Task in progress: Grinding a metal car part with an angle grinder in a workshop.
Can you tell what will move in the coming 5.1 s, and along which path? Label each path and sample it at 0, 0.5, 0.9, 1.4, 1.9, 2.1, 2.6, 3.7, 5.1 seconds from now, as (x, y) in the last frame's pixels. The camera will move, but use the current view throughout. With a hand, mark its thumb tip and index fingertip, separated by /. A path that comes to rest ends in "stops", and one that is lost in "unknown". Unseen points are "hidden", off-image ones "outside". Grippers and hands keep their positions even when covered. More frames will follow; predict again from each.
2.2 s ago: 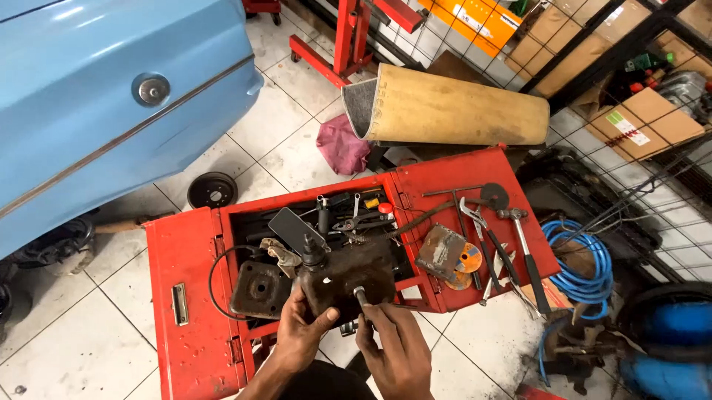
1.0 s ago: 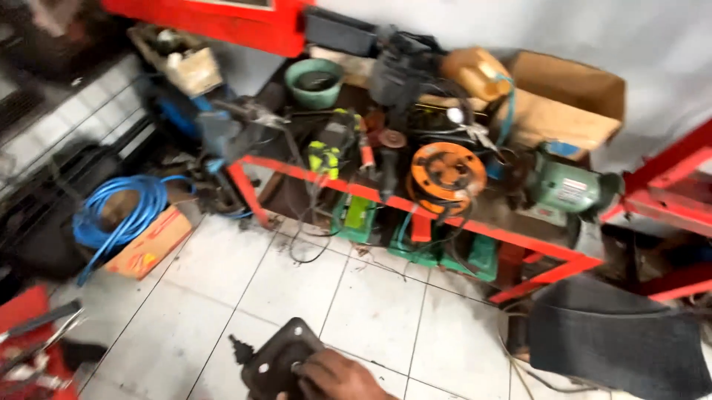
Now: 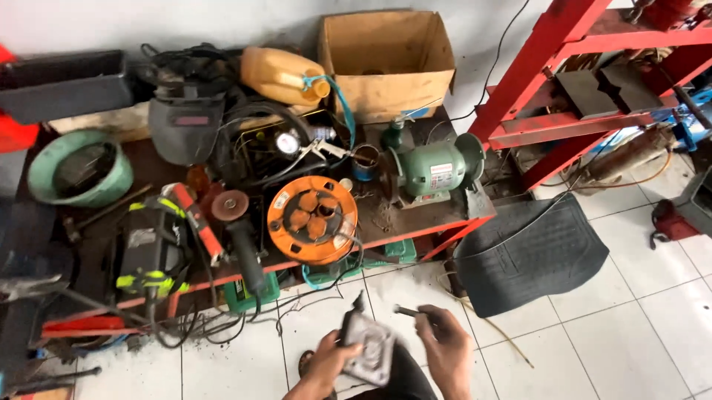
square metal mounting plate: (367, 348) (420, 235) (400, 222) (386, 233) (399, 220) stops
steel bolt: (411, 313) (490, 274) (481, 266) (467, 265) (444, 230) (434, 231) (320, 281) (113, 338) (447, 320)
angle grinder: (241, 239) (241, 239) (241, 239) (241, 239) (241, 239) (241, 239) (241, 239) (300, 230) (577, 390)
left hand: (360, 347)/(358, 338) (402, 257)/(396, 252) (367, 237)/(361, 241) (349, 262)/(349, 254) (378, 274)/(383, 276) (405, 266)/(410, 266) (317, 291)/(311, 282) (108, 344)/(113, 323) (427, 343)/(430, 333)
right hand: (418, 319)/(420, 311) (502, 277)/(501, 272) (494, 268)/(493, 264) (480, 263)/(476, 261) (451, 236)/(443, 235) (439, 231)/(432, 231) (320, 285)/(316, 278) (296, 272)/(309, 248) (621, 392)/(579, 355)

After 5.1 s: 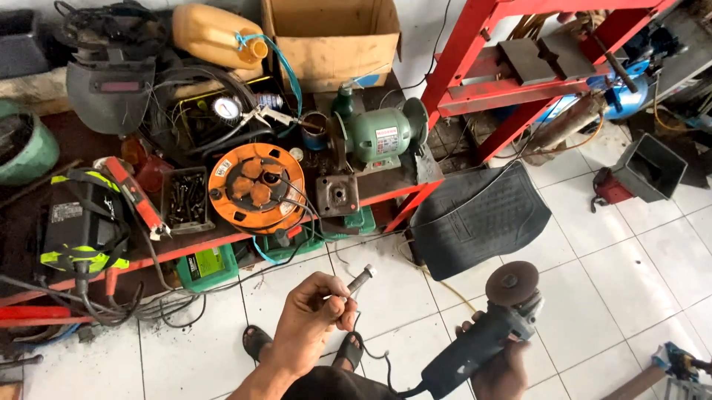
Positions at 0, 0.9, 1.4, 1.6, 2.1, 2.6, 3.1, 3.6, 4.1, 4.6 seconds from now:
steel bolt: (357, 282) (366, 290) (370, 298) (365, 292) (361, 298) (363, 301) (371, 302) stops
angle grinder: (484, 339) (487, 339) (484, 344) (481, 337) (440, 323) (418, 322) (427, 326) stops
left hand: (334, 305)/(342, 296) (343, 306)/(348, 303) (359, 313)/(359, 313) (358, 304)/(356, 303) (356, 306)/(351, 309) (358, 307)/(355, 307) (368, 308)/(363, 308) stops
right hand: (525, 338)/(496, 310) (510, 337)/(488, 321) (503, 331)/(486, 318) (471, 330)/(474, 321) (424, 351)/(445, 326) (408, 359)/(426, 323) (415, 363)/(436, 323) (419, 363)/(444, 319) (416, 359)/(442, 316) (414, 360)/(438, 317)

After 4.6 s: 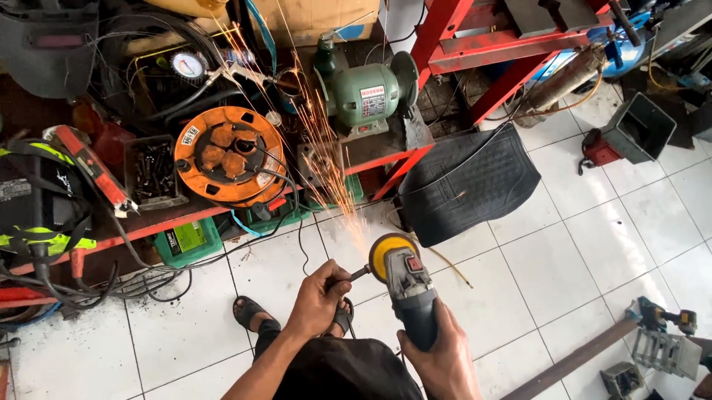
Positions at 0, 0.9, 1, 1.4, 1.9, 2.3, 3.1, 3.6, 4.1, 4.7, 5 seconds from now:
left hand: (352, 285)/(348, 284) (347, 283)/(346, 281) (347, 283)/(346, 280) (346, 282)/(343, 279) (345, 281)/(342, 277) (346, 284)/(342, 282) (343, 281)/(338, 284) (341, 281)/(337, 283) (342, 283)/(339, 281) (339, 278)/(331, 284) (336, 276)/(324, 285)

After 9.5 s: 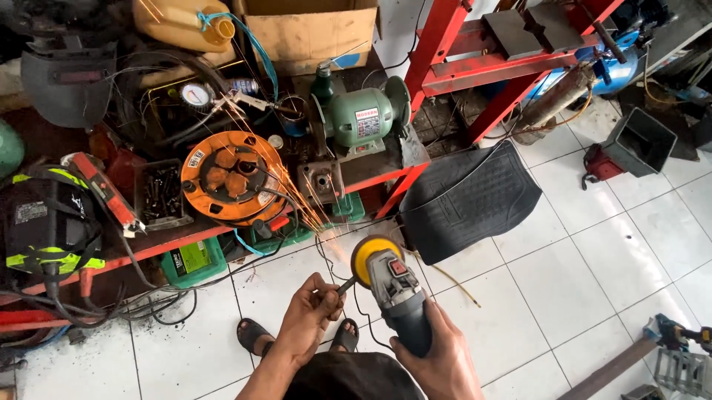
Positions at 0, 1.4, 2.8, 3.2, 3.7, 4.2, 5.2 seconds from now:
steel bolt: (345, 286) (341, 331) (348, 286) (344, 288) (344, 288) stops
angle grinder: (402, 304) (469, 307) (445, 299) (407, 309) stops
left hand: (336, 289)/(330, 296) (329, 323)/(329, 318) (335, 300)/(332, 304) (335, 299)/(329, 301) (337, 300)/(330, 303) (336, 296)/(331, 298) (338, 293)/(330, 297)
right hand: (393, 340)/(421, 289) (442, 333)/(466, 310) (422, 336)/(438, 301) (395, 348)/(410, 303) (395, 350)/(407, 303) (395, 349)/(411, 303) (396, 344)/(410, 300)

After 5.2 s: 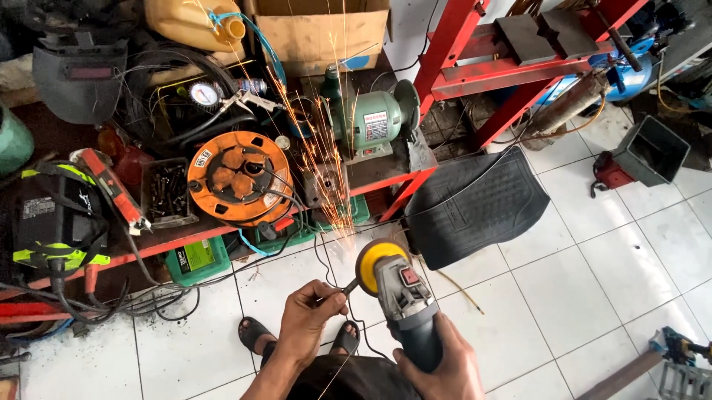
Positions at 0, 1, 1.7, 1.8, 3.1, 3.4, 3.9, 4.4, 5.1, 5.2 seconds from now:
steel bolt: (349, 288) (346, 294) (348, 294) (346, 294) (346, 298) (347, 299) (346, 298) (348, 294) (347, 302) (350, 314)
angle grinder: (409, 312) (408, 316) (410, 315) (408, 318) (407, 317) (406, 316) (406, 320) (410, 316) (464, 316) (464, 322)
left hand: (341, 298)/(333, 302) (340, 306)/(336, 306) (336, 304)/(325, 309) (335, 303)/(327, 306) (342, 312)/(337, 313) (342, 312)/(337, 313) (338, 308)/(335, 310) (336, 303)/(331, 308) (335, 309)/(336, 303) (340, 316)/(336, 310)
right hand: (399, 353)/(414, 309) (399, 357)/(416, 306) (399, 358)/(416, 310) (399, 361)/(417, 311) (396, 358)/(417, 308) (393, 360)/(413, 309) (396, 361)/(413, 312) (400, 357)/(421, 306) (435, 350)/(452, 316) (437, 352)/(454, 319)

